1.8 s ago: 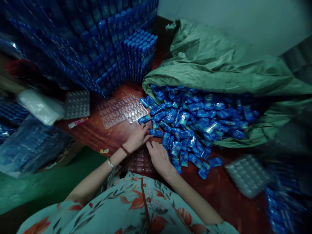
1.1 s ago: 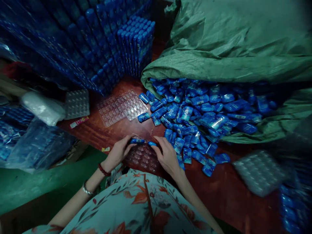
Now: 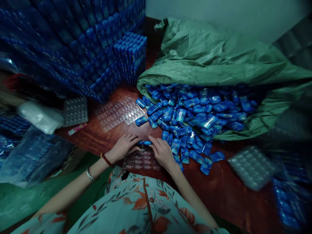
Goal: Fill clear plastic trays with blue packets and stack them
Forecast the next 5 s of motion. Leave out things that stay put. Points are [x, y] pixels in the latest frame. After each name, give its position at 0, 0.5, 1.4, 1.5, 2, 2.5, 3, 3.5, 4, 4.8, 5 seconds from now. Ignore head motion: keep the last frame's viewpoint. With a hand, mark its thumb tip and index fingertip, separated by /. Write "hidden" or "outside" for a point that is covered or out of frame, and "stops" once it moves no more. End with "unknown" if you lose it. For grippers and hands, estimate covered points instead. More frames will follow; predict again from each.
blue packet: [141, 121] [144, 120] [135, 146] [136, 145] [136, 145] [142, 132] stops
blue packet: hidden [164, 136] [149, 148] [147, 146] [146, 145] [151, 133] stops
blue packet: hidden hidden hidden hidden hidden [168, 145] [153, 148] [134, 152] [136, 147] [141, 139] [142, 137]
blue packet: hidden hidden hidden hidden hidden [178, 139] [177, 137] [145, 148] [143, 147] [151, 138] [151, 138]
left hand: [139, 144]/[141, 139] [143, 123]/[145, 118] [132, 153]/[139, 146] [133, 153]/[141, 146] [133, 150]/[140, 142] [168, 154]/[168, 147] [166, 160]/[171, 153] [128, 159]/[133, 151] [134, 155]/[142, 149] [153, 130]/[157, 129] [160, 126]/[160, 128]
right hand: [152, 144]/[149, 136] [163, 136]/[166, 130] [154, 152]/[149, 149] [151, 151]/[147, 150] [153, 149]/[148, 143] [171, 143]/[173, 135] [177, 139]/[178, 133] [154, 153]/[146, 149] [146, 150]/[142, 148] [170, 139]/[164, 130] [169, 138]/[165, 129]

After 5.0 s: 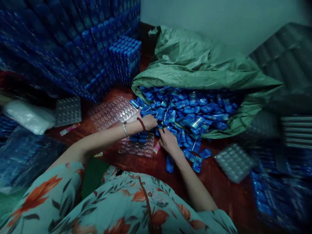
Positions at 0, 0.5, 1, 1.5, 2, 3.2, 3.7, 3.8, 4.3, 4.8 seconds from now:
blue packet: [147, 127] [132, 128] [134, 142] [137, 138] stops
blue packet: [158, 133] [148, 145] [142, 143] [145, 139] stops
blue packet: hidden hidden hidden hidden [180, 162] [135, 144] [136, 142] stops
blue packet: hidden hidden hidden hidden [185, 148] [143, 143] stops
blue packet: hidden hidden hidden hidden hidden hidden hidden hidden [167, 163] [131, 148]
blue packet: hidden hidden hidden hidden hidden hidden [182, 152] [181, 153] [184, 158] [143, 148]
left hand: [153, 126]/[154, 128] [128, 132]/[130, 129] [128, 146]/[135, 141] [133, 144]/[133, 141] [173, 170]/[175, 169] [129, 146]/[133, 144] [154, 161]/[158, 158] [164, 159]/[172, 156] [160, 161]/[164, 161] [127, 150]/[130, 148]
right hand: [162, 137]/[159, 129] [150, 149]/[146, 144] [144, 146]/[140, 142] [162, 148]/[161, 141] [179, 148]/[183, 143] [140, 148]/[138, 149] [180, 154]/[183, 146] [179, 157]/[181, 148] [178, 158]/[179, 156] [145, 152]/[141, 149]

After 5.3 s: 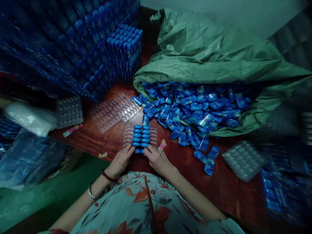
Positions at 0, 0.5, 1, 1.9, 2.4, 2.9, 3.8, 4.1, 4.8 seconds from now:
clear plastic tray: [141, 138] [150, 141] [153, 140] stops
blue packet: [137, 151] [145, 152] [149, 149] stops
blue packet: [143, 151] [152, 154] [157, 153] stops
blue packet: hidden hidden hidden hidden [148, 111] [133, 120] [145, 122] [143, 123] [139, 125]
blue packet: hidden hidden hidden [175, 130] [177, 129] [168, 131] [166, 132] [164, 131] [162, 132]
left hand: [129, 153]/[138, 149] [140, 150]/[142, 151] [143, 124]/[143, 125] [134, 125]/[133, 123] [146, 118]/[148, 109] [133, 121]/[133, 117] [140, 122]/[142, 125] [142, 124]/[142, 126] [126, 135]/[125, 127]
right hand: [147, 152]/[143, 153] [154, 155]/[151, 153] [173, 124]/[163, 116] [174, 129]/[174, 127] [177, 131]/[176, 126] [170, 133]/[165, 129] [170, 133]/[163, 127] [170, 133]/[160, 128] [174, 126]/[167, 118]

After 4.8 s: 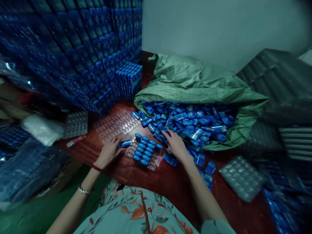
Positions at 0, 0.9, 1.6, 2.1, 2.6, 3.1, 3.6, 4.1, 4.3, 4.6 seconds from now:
blue packet: [125, 144] [132, 140] [134, 140] stops
blue packet: [165, 138] [158, 149] stops
blue packet: hidden hidden hidden [143, 116] [122, 143] [132, 146] [145, 144] stops
blue packet: hidden hidden hidden [171, 140] [162, 152] [155, 152] [168, 154] stops
blue packet: hidden hidden hidden hidden hidden hidden hidden hidden [178, 143] [150, 141]
blue packet: hidden hidden hidden hidden hidden hidden [171, 159] [173, 168] [174, 170] [170, 161]
left hand: [125, 146]/[124, 139] [129, 142]/[132, 135] [132, 143]/[139, 138] [146, 121]/[148, 121] [120, 146]/[121, 142] [130, 150]/[135, 148] [129, 145]/[136, 139] [177, 147]/[178, 142] [176, 148]/[179, 146] [151, 143]/[153, 138]
right hand: [169, 140]/[162, 132] [161, 153]/[156, 147] [165, 149]/[159, 142] [169, 141]/[170, 140] [162, 156]/[161, 151] [159, 155]/[154, 154] [178, 163]/[176, 156] [174, 172]/[175, 164] [175, 172]/[174, 169] [172, 164]/[172, 161]

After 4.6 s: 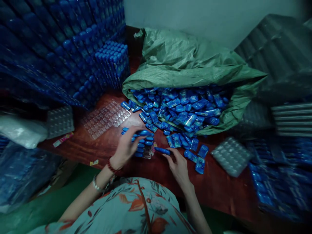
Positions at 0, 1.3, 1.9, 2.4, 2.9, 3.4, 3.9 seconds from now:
blue packet: [141, 133] [134, 142] stops
blue packet: hidden hidden hidden [152, 116] [127, 120] [133, 146] [134, 145]
blue packet: hidden hidden [177, 141] [172, 139] [163, 155] [157, 154] [157, 152]
left hand: [142, 136]/[144, 130] [129, 144]/[136, 142] [131, 146]/[136, 142] [153, 122]/[152, 115] [129, 122]/[127, 116] [127, 148]/[132, 144] [129, 147]/[135, 144]
right hand: [165, 153]/[165, 150] [163, 152]/[158, 149] [165, 151]/[163, 144] [172, 142]/[173, 134] [165, 160]/[163, 153] [162, 157]/[154, 151] [161, 158]/[156, 149]

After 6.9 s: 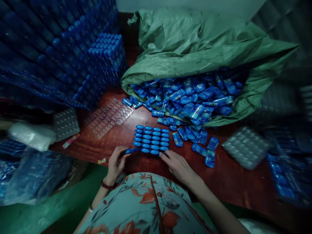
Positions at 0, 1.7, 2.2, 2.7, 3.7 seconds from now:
clear plastic tray: [151, 140] [124, 122] [94, 23] [90, 30] [90, 25]
left hand: [126, 153]/[127, 150] [114, 123]/[119, 114] outside/[84, 10] [88, 51]/[82, 48] [156, 127]/[159, 121]
right hand: [170, 161]/[159, 155] [136, 104]/[137, 86] [140, 104]/[137, 103] [148, 126]/[143, 125] [166, 126]/[157, 123]

